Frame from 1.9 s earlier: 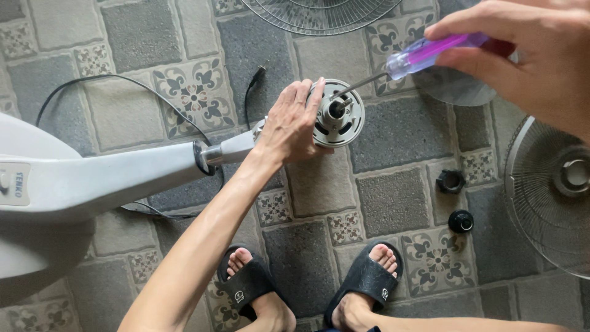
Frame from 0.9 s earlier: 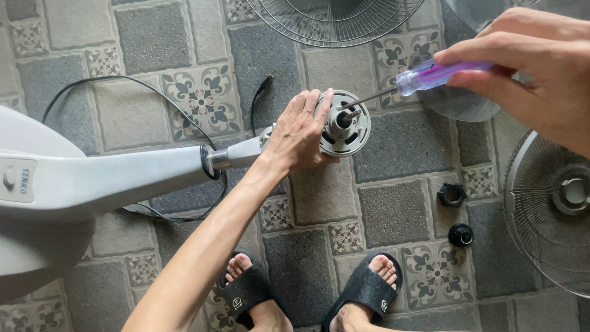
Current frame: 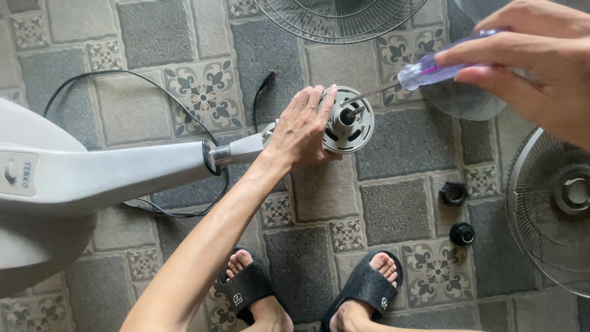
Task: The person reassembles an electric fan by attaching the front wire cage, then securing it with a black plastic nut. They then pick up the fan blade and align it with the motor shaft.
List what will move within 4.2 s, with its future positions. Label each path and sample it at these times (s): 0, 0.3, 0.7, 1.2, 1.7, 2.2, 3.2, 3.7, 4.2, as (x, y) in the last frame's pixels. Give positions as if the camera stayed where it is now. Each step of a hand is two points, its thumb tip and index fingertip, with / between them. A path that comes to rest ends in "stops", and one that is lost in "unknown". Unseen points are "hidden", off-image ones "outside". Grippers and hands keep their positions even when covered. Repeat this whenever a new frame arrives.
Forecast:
purple-handled screwdriver: (420, 74) (415, 69) (413, 66) (413, 67) (468, 71) (472, 81) (454, 143) (384, 148) (379, 134)
left hand: (337, 158)/(330, 82) (337, 159)/(330, 83) (335, 159)/(329, 84) (335, 156)/(328, 83) (333, 156)/(329, 85) (332, 163)/(329, 87) (332, 148)/(323, 96) (299, 127)/(293, 125) (295, 120)/(292, 122)
right hand: (461, 82)/(445, 60) (455, 73)/(435, 47) (451, 68)/(434, 45) (451, 68)/(442, 45) (502, 71)/(489, 49) (508, 84)/(503, 62) (465, 88)/(462, 103) (365, 140)/(362, 146) (362, 134)/(359, 140)

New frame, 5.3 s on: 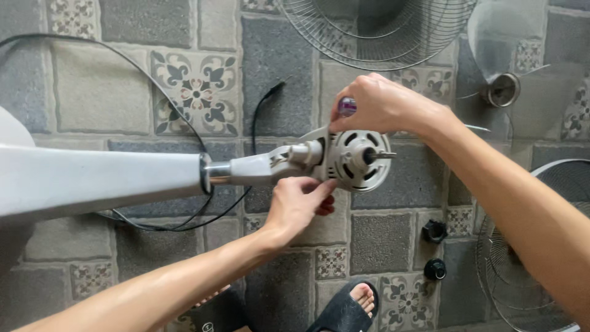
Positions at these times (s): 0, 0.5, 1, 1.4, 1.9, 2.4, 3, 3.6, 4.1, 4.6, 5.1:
purple-handled screwdriver: (348, 108) (335, 112) (506, 165) (444, 252) (396, 254) (392, 265) (392, 261) (392, 241) stops
wire fan cage with slotted black hub: (378, 18) (378, 18) (378, 18) (378, 18) (378, 18) (378, 18) (378, 18) (378, 18) outside outside outside
left hand: (331, 182)/(330, 195) (323, 187)/(326, 200) (394, 280)/(387, 252) (379, 299)/(381, 298) (344, 228)/(345, 227) (362, 230)/(365, 229) (361, 226)/(364, 224) (313, 151)/(319, 142) (237, 104)/(245, 100) (228, 68)/(237, 64) outside
right hand: (336, 130)/(337, 118) (321, 138)/(324, 127) (482, 88)/(487, 107) (477, 212)/(467, 228) (405, 269)/(410, 253) (392, 276)/(401, 265) (400, 263)/(412, 249) (451, 48)/(449, 46) (395, 19)/(400, 25) (390, 2)/outside (547, 16)/outside

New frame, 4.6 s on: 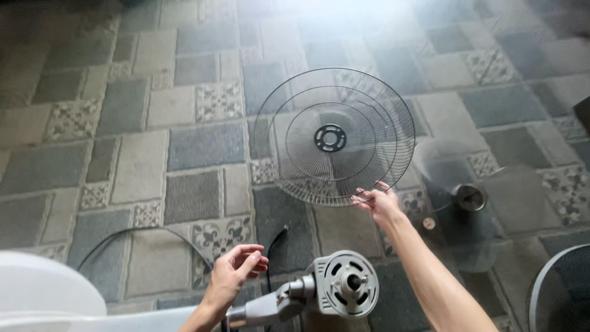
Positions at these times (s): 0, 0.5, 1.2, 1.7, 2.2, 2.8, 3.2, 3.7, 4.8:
wire fan cage with slotted black hub: (330, 138) (346, 144) (374, 320) (369, 325) (358, 316) stops
left hand: (257, 252)/(262, 248) (186, 215)/(215, 202) (230, 320)/(245, 285) outside/(247, 321) outside/(248, 324) outside/(249, 327) outside/(250, 326) outside/(252, 324) (231, 271)/(250, 267)
right hand: (369, 193)/(380, 180) (462, 208)/(447, 183) (527, 331)/(499, 300) (503, 291)/(480, 280) (469, 276)/(450, 271) (457, 269)/(442, 267) (455, 268)/(441, 267) (453, 266)/(443, 268) (480, 291)/(458, 290)

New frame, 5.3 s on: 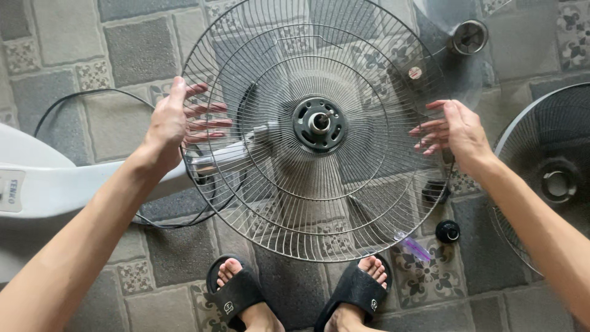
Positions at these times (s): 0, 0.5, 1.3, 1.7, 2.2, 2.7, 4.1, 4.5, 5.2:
left hand: (177, 76)/(208, 87) (171, 73)/(204, 83) (171, 70)/(202, 78) (176, 57)/(204, 65) (184, 31)/(211, 40) (187, 94)/(198, 92) (187, 75)/(207, 76) (186, 83)/(205, 84) (185, 83)/(204, 83)
right hand: (450, 101)/(428, 108) (448, 97)/(427, 104) (450, 103)/(429, 110) (450, 117)/(428, 122) (438, 146)/(416, 151) (471, 61)/(436, 74) (445, 97)/(428, 101) (446, 93)/(430, 97) (449, 93)/(432, 96)

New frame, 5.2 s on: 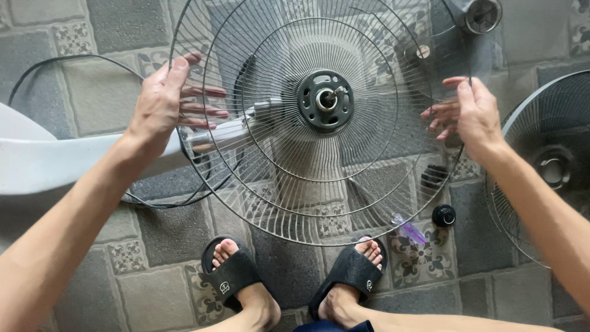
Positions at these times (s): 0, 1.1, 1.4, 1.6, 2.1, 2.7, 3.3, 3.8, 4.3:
left hand: (179, 57)/(200, 57) (209, 147)/(207, 140) (209, 157)/(207, 146) (208, 159)/(206, 147) (213, 162)/(209, 150) (172, 22)/(192, 33) (171, 43)/(196, 43) (173, 49)/(194, 46) (181, 49)/(196, 46)
right hand: (464, 80)/(445, 82) (446, 13)/(424, 23) (444, 12)/(422, 22) (442, 10)/(421, 20) (459, 58)/(438, 59) (460, 106)/(441, 102) (464, 93)/(445, 91) (464, 93)/(446, 91) (469, 94)/(444, 100)

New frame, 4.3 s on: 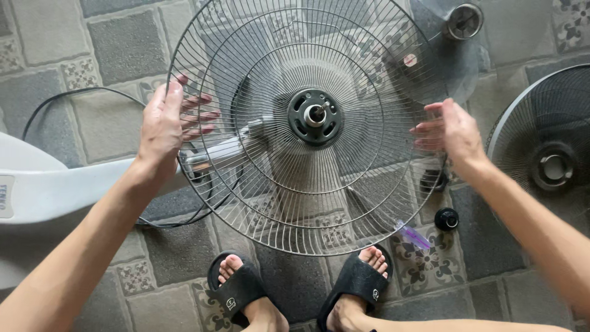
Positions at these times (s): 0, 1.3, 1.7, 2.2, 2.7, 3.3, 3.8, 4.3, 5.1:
left hand: (174, 82)/(189, 77) (192, 162)/(190, 136) (174, 111)/(179, 87) (175, 103)/(184, 81) (204, 160)/(204, 145) (186, 118)/(205, 116) (187, 115)/(206, 113) (189, 113)/(205, 113) (186, 127)/(198, 118)
right hand: (451, 99)/(430, 106) (452, 67)/(434, 67) (450, 117)/(437, 111) (454, 86)/(440, 88) (436, 52)/(413, 60) (445, 95)/(423, 100) (448, 93)/(426, 99) (456, 79)/(428, 93) (453, 68)/(426, 78)

